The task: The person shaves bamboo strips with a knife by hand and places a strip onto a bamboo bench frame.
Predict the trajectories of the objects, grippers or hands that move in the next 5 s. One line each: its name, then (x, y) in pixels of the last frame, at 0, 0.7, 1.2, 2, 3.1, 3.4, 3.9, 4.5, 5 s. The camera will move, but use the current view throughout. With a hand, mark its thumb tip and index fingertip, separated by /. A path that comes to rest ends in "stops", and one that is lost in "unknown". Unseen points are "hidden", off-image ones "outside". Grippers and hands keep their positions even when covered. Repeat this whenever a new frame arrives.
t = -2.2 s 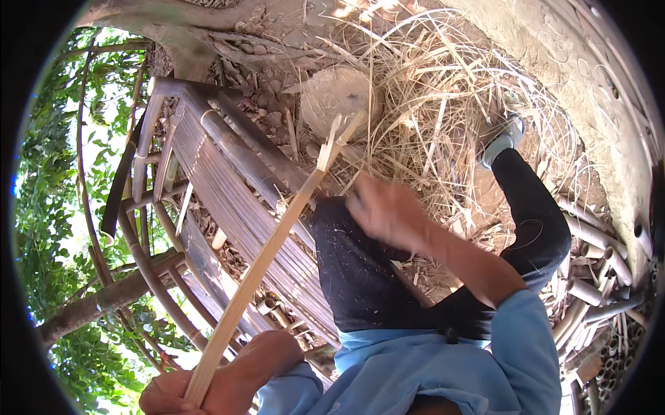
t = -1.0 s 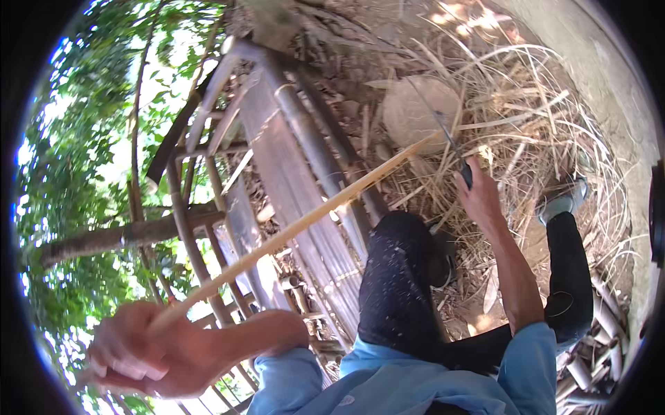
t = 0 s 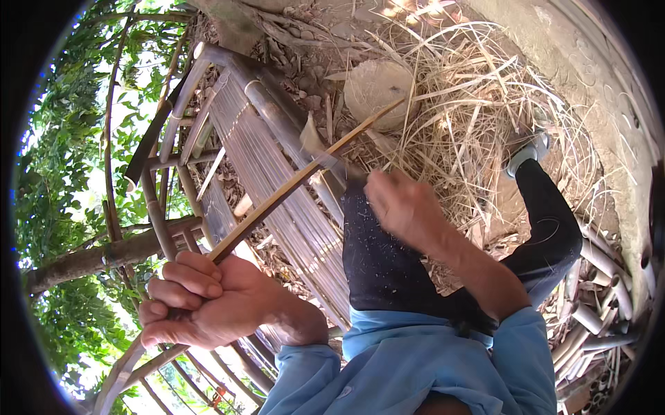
long bamboo strip: (255, 218) (271, 194) (282, 184) (263, 196) (273, 201) (279, 193) (299, 179) (272, 179) (285, 178)
large black-handled knife: (330, 164) (304, 182) (354, 126) (378, 106) (350, 130) (369, 115) (389, 109) (386, 120) (356, 113)
left hand: (142, 348)/(168, 310) (125, 327)/(147, 305) (121, 311)/(142, 308) (122, 350)/(138, 316) (151, 358)/(172, 324) (143, 349)/(175, 322) (132, 340)/(156, 321) (121, 319)/(113, 286) (132, 327)/(145, 306)
right hand: (374, 194)/(377, 186) (369, 186)/(374, 182) (390, 157)/(392, 153) (399, 148)/(409, 143) (387, 168)/(393, 166) (395, 154)/(399, 148) (410, 137)/(412, 133) (403, 153)/(410, 147) (385, 157)/(391, 153)

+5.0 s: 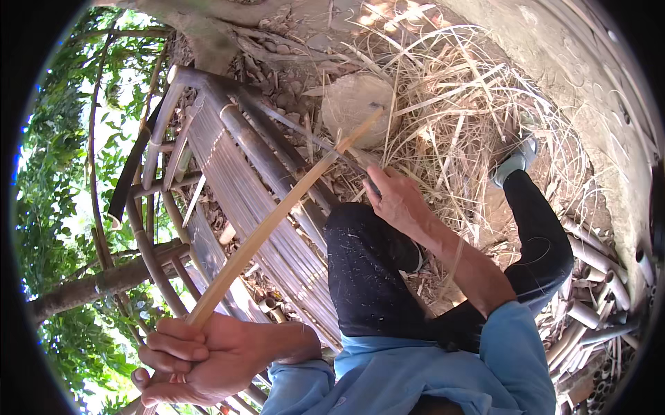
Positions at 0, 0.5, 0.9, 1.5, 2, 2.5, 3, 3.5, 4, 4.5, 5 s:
long bamboo strip: (255, 242) (261, 220) (249, 228) (250, 256) (275, 222) (265, 220) (266, 218) (268, 218) (188, 68) hidden outside
large black-handled knife: (327, 147) (342, 148) (400, 141) (312, 168) (340, 142) (343, 143) (344, 136) (349, 142) (416, 88) (568, 71) (353, 244)
left hand: (144, 394)/(150, 375) (134, 371)/(146, 366) (131, 383)/(136, 365) (164, 406)/(167, 377) (143, 401)/(159, 388) (130, 386)/(150, 378) (139, 391)/(152, 384) (136, 384)/(149, 379) (297, 83)/(283, 66) (163, 141)/(160, 103) (363, 277)/(370, 255)
right hand: (360, 192)/(366, 186) (380, 174)/(383, 168) (410, 169)/(412, 160) (358, 207)/(363, 202) (380, 166)/(382, 162) (370, 173)/(374, 170) (368, 172)/(374, 172) (384, 164)/(386, 161) (437, 134)/(449, 129) (545, 143)/(551, 160) (417, 298)/(474, 263)

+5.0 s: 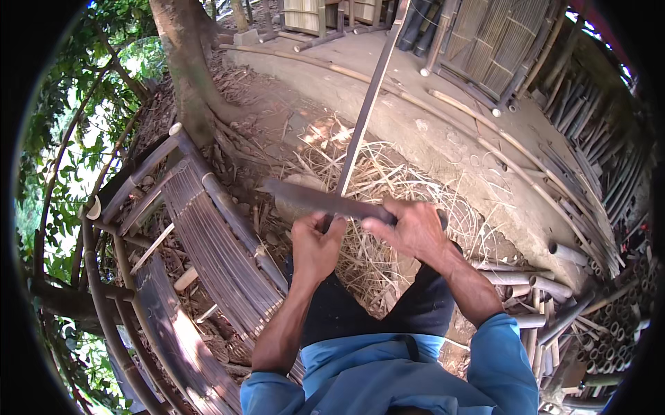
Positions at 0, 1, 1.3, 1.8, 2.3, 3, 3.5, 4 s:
long bamboo strip: (367, 109) (392, 138) (390, 179) (389, 194) (392, 153) (377, 180) (367, 185) (394, 240)
large black-handled knife: (335, 203) (336, 248) (424, 130) (444, 110) (371, 201) (372, 204) (336, 263) (459, 153)
left hand: (342, 215)/(343, 207) (350, 263)/(354, 255) (336, 302)/(338, 294) (311, 342)/(313, 340) (357, 264)/(356, 250) (337, 302)/(338, 292) (339, 282)/(339, 273) (307, 353)/(310, 340)
right hand: (370, 217)/(392, 212) (369, 256)/(393, 240) (427, 167)/(436, 179) (453, 127)/(462, 142) (398, 225)/(414, 226) (395, 222)/(413, 222) (369, 275)/(388, 263) (443, 160)/(431, 170)

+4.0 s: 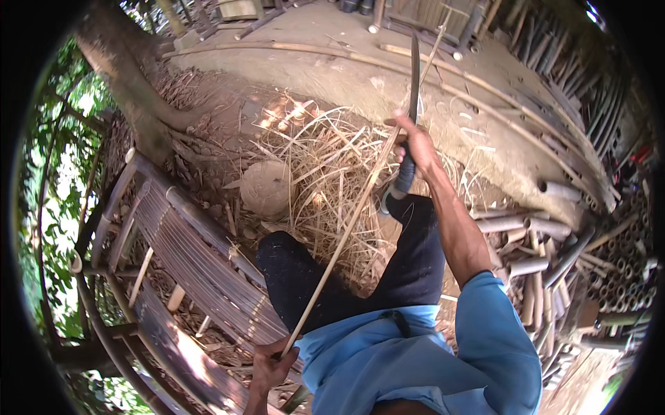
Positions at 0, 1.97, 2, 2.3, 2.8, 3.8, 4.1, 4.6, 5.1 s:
long bamboo strip: (355, 214) (363, 183) (362, 181) (368, 183) (324, 208) (337, 252) (339, 256) (320, 234) (327, 239)
large black-handled knife: (414, 104) (418, 91) (414, 88) (448, 81) (306, 242) (384, 129) (464, 133) (322, 208) (329, 201)
left hand: (295, 348)/(296, 333) (298, 333)/(300, 323) (300, 336)/(303, 325) (304, 328)/(305, 320) (323, 252)/(323, 236) (317, 334)/(314, 323) (295, 373)/(294, 364) (319, 270)/(322, 264) (309, 322)/(310, 316)
right hand: (396, 115)/(387, 128) (430, 113)/(438, 133) (436, 106)/(444, 124) (453, 95)/(462, 119) (346, 243)/(366, 235) (409, 154)/(410, 152) (454, 112)/(455, 140) (351, 219)/(366, 221) (364, 205)/(380, 203)

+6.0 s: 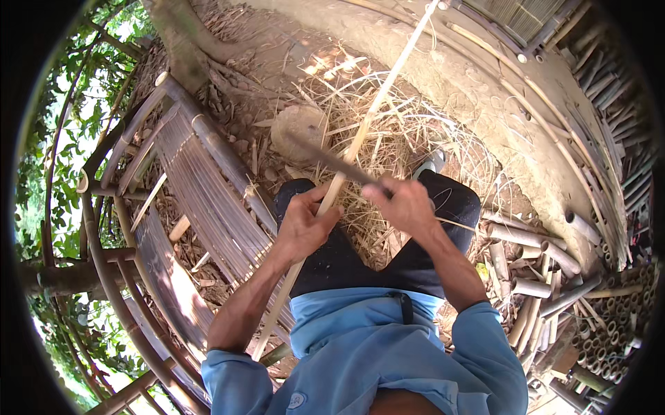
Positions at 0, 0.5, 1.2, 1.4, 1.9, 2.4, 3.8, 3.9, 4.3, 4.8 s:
long bamboo strip: (341, 176) (348, 186) (319, 220) (269, 233) (221, 209) (198, 195) (238, 171) (238, 174) (236, 189) (224, 167)
large black-handled knife: (341, 166) (398, 101) (473, 118) (469, 106) (421, 135) (318, 164) (290, 138) (303, 146) (324, 147) (321, 145)
left hand: (340, 212)/(341, 197) (327, 250)/(332, 231) (235, 332)/(241, 315) (196, 299)/(198, 283) (196, 212)/(218, 198) (70, 298)/(100, 261) (124, 192)/(162, 184) (126, 189)/(161, 183) (97, 211)/(116, 192) (104, 176)/(145, 166)
right hand: (368, 188)/(384, 187) (393, 156)/(409, 169) (472, 95)/(464, 104) (451, 97)/(443, 100) (396, 131)/(395, 140) (342, 198)/(338, 172) (314, 158)/(316, 154) (309, 164)/(312, 162) (329, 163)/(333, 157) (323, 162)/(329, 158)

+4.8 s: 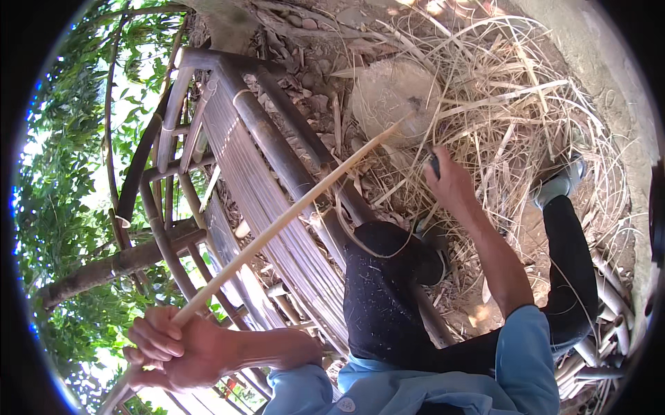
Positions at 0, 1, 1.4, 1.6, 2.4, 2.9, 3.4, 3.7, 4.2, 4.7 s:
long bamboo strip: (255, 247) (268, 232) (271, 225) (269, 222) (276, 241) (287, 228) (287, 221) (279, 224) (287, 224) (291, 219)
large black-handled knife: (424, 135) (365, 153) (411, 124) (429, 118) (298, 211) (369, 144) (381, 135) (394, 126) (332, 166) (389, 124)
left hand: (132, 381)/(153, 369) (137, 363)/(162, 351) (132, 357)/(151, 345) (132, 357)/(147, 346) (160, 396)/(182, 377) (160, 384)/(180, 373) (152, 373)/(175, 362) (150, 370)/(170, 358) (159, 378)/(169, 372) (154, 378)/(164, 363)
right hand: (425, 164)/(434, 156) (397, 191)/(402, 188) (431, 160)/(433, 156) (448, 152)/(451, 141) (381, 214)/(389, 212) (398, 190)/(408, 188) (412, 173)/(417, 173) (432, 154)/(435, 151) (392, 185)/(398, 184) (420, 159)/(424, 155)

